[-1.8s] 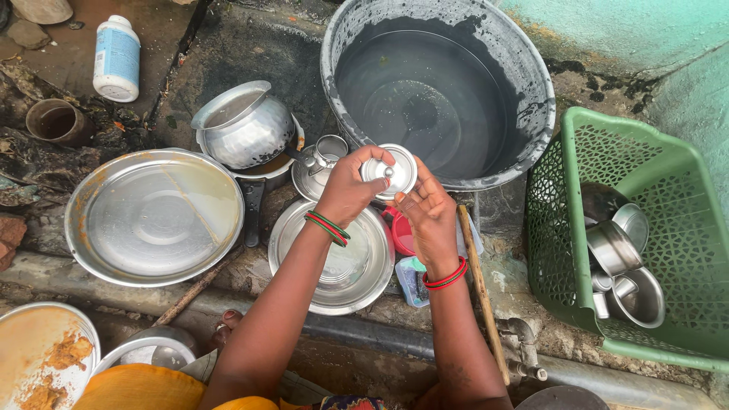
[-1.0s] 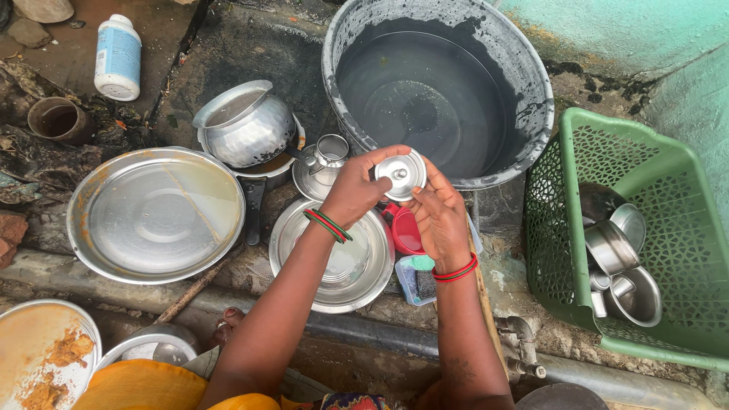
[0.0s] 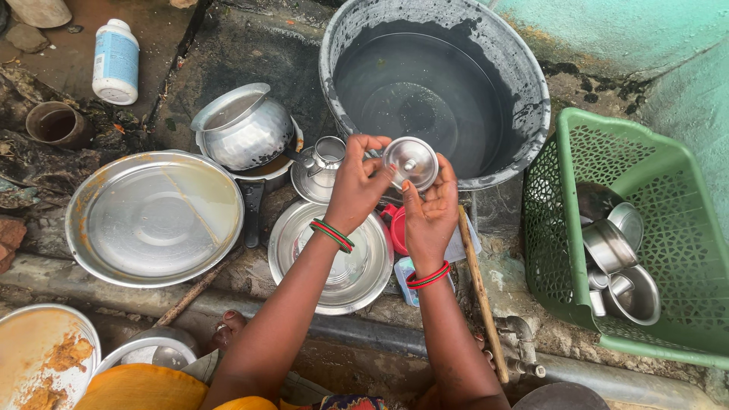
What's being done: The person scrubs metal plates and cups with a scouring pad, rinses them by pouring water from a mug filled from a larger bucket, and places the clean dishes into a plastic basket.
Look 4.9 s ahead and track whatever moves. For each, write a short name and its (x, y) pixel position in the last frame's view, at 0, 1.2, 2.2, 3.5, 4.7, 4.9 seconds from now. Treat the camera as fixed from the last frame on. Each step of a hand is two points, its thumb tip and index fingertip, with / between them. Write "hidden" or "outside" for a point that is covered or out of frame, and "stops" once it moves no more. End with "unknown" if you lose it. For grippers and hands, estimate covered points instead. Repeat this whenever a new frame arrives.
small steel lid with knob: (410, 164) (406, 172) (388, 173) stops
left hand: (392, 166)/(379, 145) (405, 187)/(397, 171) (392, 181)/(384, 164) (393, 178)/(388, 170) (390, 171)/(381, 166) (387, 162)/(387, 158)
right hand: (404, 184)/(432, 154) (403, 188)/(417, 169) (381, 198)/(397, 164) stops

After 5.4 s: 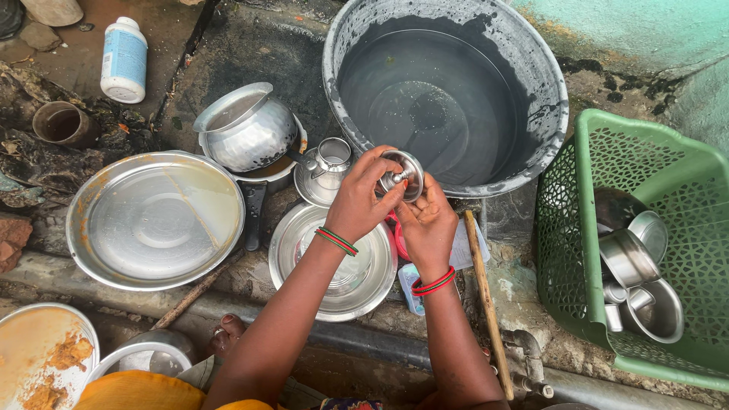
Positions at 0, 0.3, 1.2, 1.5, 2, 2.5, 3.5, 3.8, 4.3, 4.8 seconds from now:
small steel lid with knob: (400, 177) (393, 176) (373, 188) (366, 199) (361, 206) (368, 197) (373, 196) (380, 192) (359, 190) (375, 200)
left hand: (402, 186)/(397, 170) (398, 182)/(391, 173) (368, 193)/(376, 179) (359, 203)/(367, 191) (351, 207)/(359, 184) (361, 208)/(365, 179) (363, 187)/(376, 162) (367, 194)/(372, 161) (352, 186)/(359, 186) (370, 179)/(378, 174)
right hand: (394, 199)/(410, 170) (393, 201)/(409, 169) (401, 216)/(399, 203) (419, 226)/(419, 221) (383, 196)/(372, 195) (381, 198)/(382, 186) (379, 207)/(379, 181) (390, 199)/(383, 178) (361, 199)/(365, 182) (385, 207)/(386, 204)

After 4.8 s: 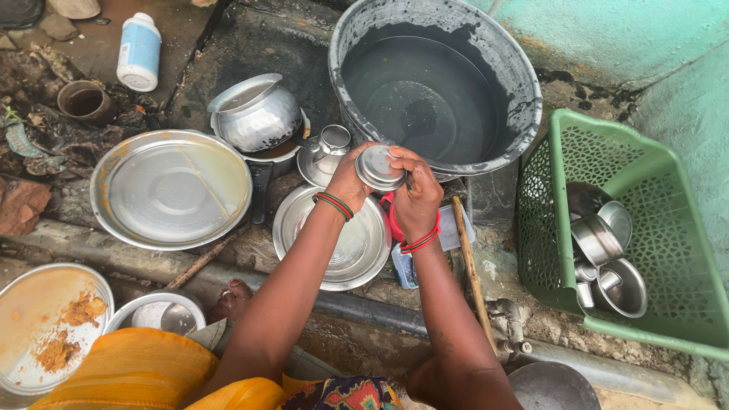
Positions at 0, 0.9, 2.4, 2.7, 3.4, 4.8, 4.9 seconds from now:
small steel lid with knob: (380, 166) (439, 153) (588, 228) hidden hidden hidden hidden
steel can with wire handle: (331, 147) (331, 147) (331, 147) (331, 147) (332, 139) (334, 173) (326, 166)
small steel plate: (326, 162) (326, 162) (326, 162) (326, 162) (326, 162) (346, 201) (341, 219)
left hand: (376, 152)/(382, 148) (431, 172)/(427, 153) (347, 171)/(344, 173) (337, 188)/(338, 193) (332, 165)/(327, 167) (342, 178)/(329, 176) (314, 147)/(315, 153)
right hand: (391, 168)/(392, 163) (432, 157)/(445, 156) (576, 234)/(583, 233) (604, 260)/(600, 257) (407, 211)/(407, 210) (382, 226)/(377, 221) (386, 229)/(381, 224)

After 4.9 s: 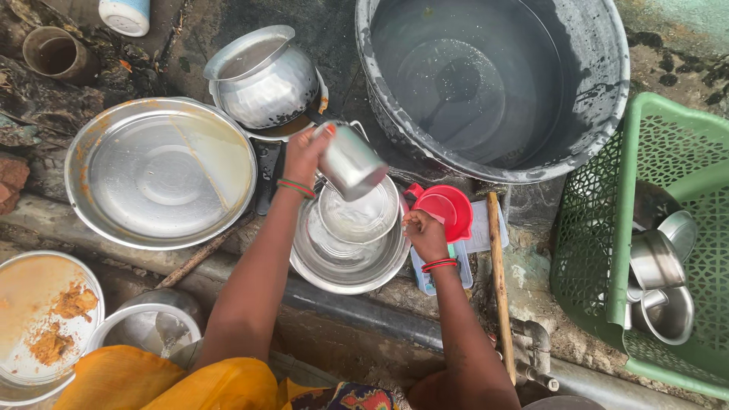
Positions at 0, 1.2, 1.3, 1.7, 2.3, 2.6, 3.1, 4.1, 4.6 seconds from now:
steel can with wire handle: (349, 162) (362, 150) (365, 153) (381, 149) (407, 208) (384, 191) (384, 184) (402, 188) (409, 191)
dark scouring pad: hidden (444, 272) (437, 281) (435, 284) (433, 300) (465, 228) hidden hidden (412, 184)
left hand: (334, 136)/(334, 141) (328, 117)/(335, 121) (330, 116)/(337, 119) (342, 123)/(352, 125) (389, 165)/(384, 181) (375, 151)/(368, 160) (385, 150)/(385, 174) (358, 146)/(388, 158) (351, 146)/(364, 177)
right hand: (410, 226)/(405, 220) (439, 274)/(439, 268) (431, 286)/(433, 275) (427, 305)/(425, 277) (420, 305)/(428, 279) (473, 211)/(459, 202) (401, 166)/(404, 156) (414, 164)/(407, 151) (424, 151)/(415, 143)

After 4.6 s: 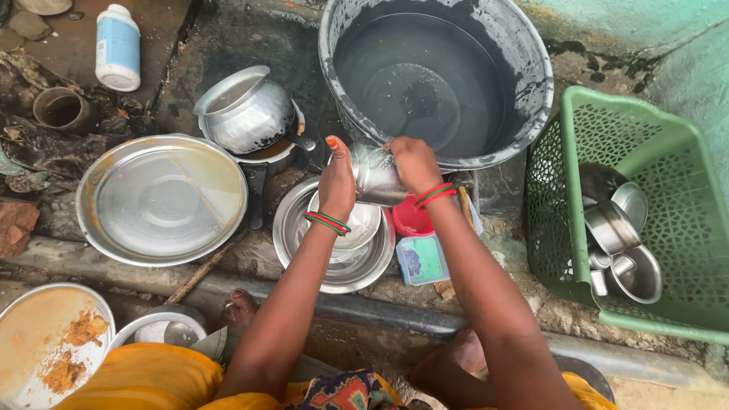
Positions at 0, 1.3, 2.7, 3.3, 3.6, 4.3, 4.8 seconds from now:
dark scouring pad: (374, 156) (364, 156) hidden hidden hidden (381, 160) (391, 177)
left hand: (328, 146)/(344, 179) (330, 147)/(351, 179) (328, 149)/(367, 153) (347, 150)/(361, 174) (341, 153)/(370, 168) (319, 142)/(367, 151) (337, 140)/(348, 159)
right hand: (389, 145)/(382, 141) (365, 180)/(364, 160) (370, 169)/(371, 154) (371, 155)/(368, 152) (372, 162)/(369, 153) (359, 183)/(359, 164) (361, 182)/(364, 159)

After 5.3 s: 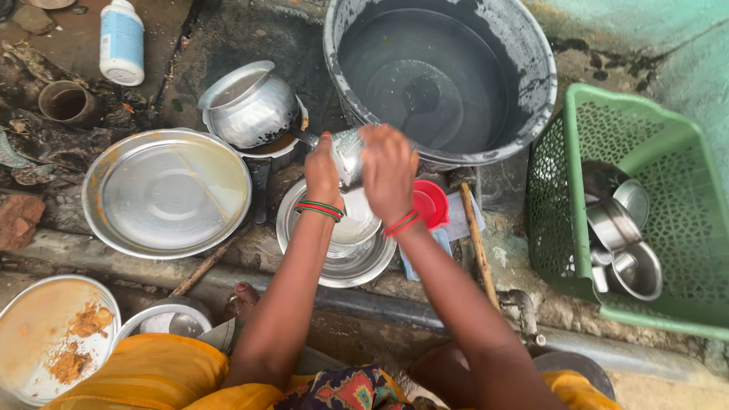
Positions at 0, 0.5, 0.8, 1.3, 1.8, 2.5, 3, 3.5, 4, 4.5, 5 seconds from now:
steel can with wire handle: (358, 158) (367, 164) (363, 164) (372, 173) (383, 180) (368, 169) (355, 170) (364, 165) (366, 164) (373, 164) (366, 166)
dark scouring pad: (385, 158) (383, 144) hidden hidden hidden (355, 181) (357, 174) (364, 174) (372, 159) (375, 157) (365, 158)
left hand: (321, 139)/(333, 149) (351, 138)/(353, 168) (320, 138)/(351, 142) (361, 155)/(364, 179) (375, 173)/(366, 187) (300, 134)/(359, 146) (299, 131)/(325, 131) (308, 131)/(329, 127) (314, 137)/(340, 125) (330, 134)/(361, 159) (324, 134)/(356, 154)
right hand: (363, 156)/(360, 134) (389, 133)/(382, 127) (355, 163)/(354, 141) (375, 141)/(376, 131) (372, 135)/(372, 138) (342, 183)/(348, 152) (341, 186)/(346, 162) (345, 185)/(351, 166) (361, 179)/(357, 170) (360, 157)/(361, 148) (356, 152)/(359, 145)

